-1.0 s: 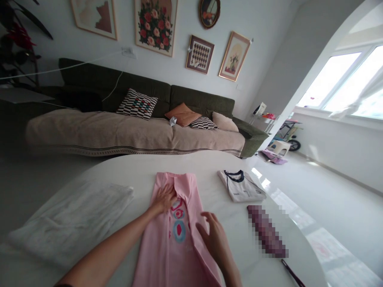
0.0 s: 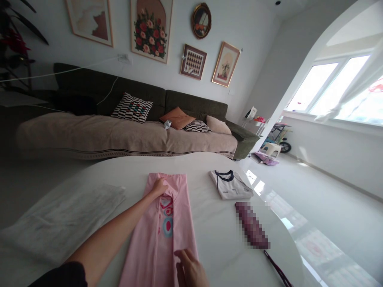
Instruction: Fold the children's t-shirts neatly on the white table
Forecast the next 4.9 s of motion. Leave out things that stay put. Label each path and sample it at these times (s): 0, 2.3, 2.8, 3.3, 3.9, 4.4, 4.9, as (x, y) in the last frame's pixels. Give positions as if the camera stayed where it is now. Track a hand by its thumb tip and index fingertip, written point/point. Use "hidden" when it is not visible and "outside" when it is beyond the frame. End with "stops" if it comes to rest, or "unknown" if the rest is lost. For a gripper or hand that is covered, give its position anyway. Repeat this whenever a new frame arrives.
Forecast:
pink t-shirt: (164, 231) (160, 242) (159, 247) (159, 252) (162, 236) (172, 192) (163, 233)
left hand: (171, 183)/(170, 179) outside/(150, 262) unknown

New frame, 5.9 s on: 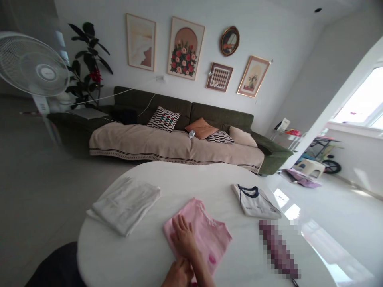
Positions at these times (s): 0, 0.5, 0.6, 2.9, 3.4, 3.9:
pink t-shirt: (200, 236) (195, 237) (197, 242) hidden hidden (200, 228)
left hand: (194, 281)/(195, 277) (185, 252)/(186, 232) (184, 248)/(186, 230) unknown
right hand: (176, 234)/(174, 220) (197, 258)/(204, 241) (206, 246)/(209, 231) unknown

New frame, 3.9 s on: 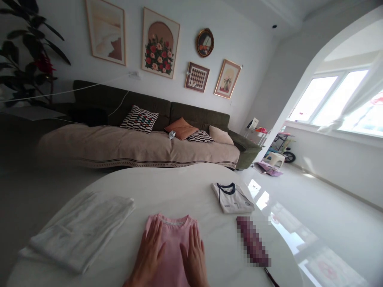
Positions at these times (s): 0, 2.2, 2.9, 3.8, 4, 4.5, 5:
pink t-shirt: (171, 250) hidden (233, 202) stops
grey t-shirt with blue print: (84, 229) (84, 229) (89, 225) (193, 258) (203, 251) (226, 222) (169, 235)
left hand: (156, 250)/(156, 231) (143, 216)/(141, 207) (90, 214)/(94, 222) (174, 189)/(175, 186) (158, 196)/(158, 192) (107, 172)/(112, 163) (138, 150)/(140, 149)

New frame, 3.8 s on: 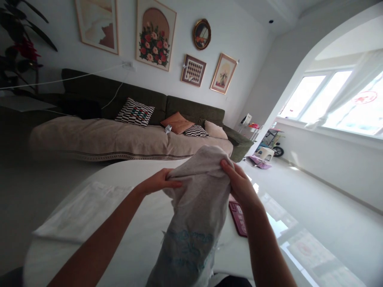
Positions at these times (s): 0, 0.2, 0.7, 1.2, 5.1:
grey t-shirt with blue print: (194, 219) (202, 212) (219, 186) (174, 205) (184, 221)
left hand: (177, 172)/(177, 171) (164, 177)/(163, 175) (122, 156)/(123, 149) (143, 139)/(145, 139) (164, 187)/(165, 178)
right hand: (221, 164)/(215, 161) (243, 160)/(240, 154) (310, 168)/(299, 151) (246, 150)/(246, 145) unknown

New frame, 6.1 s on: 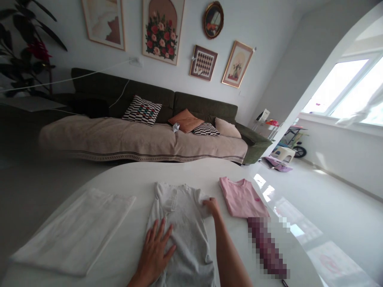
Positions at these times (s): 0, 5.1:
grey t-shirt with blue print: (181, 233) (175, 211)
left hand: (174, 245)/(174, 225) (158, 195)/(157, 192)
right hand: (206, 196)/(208, 196) (196, 196)/(196, 194)

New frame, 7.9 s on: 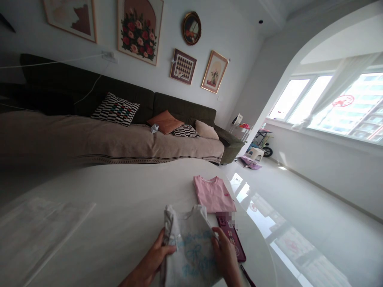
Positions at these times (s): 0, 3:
grey t-shirt with blue print: (191, 247) (200, 195)
white t-shirt with pink print: (39, 238) (124, 216)
left hand: (172, 248)/(172, 226) outside
right hand: (214, 238)/(211, 231) (206, 225)/(199, 218)

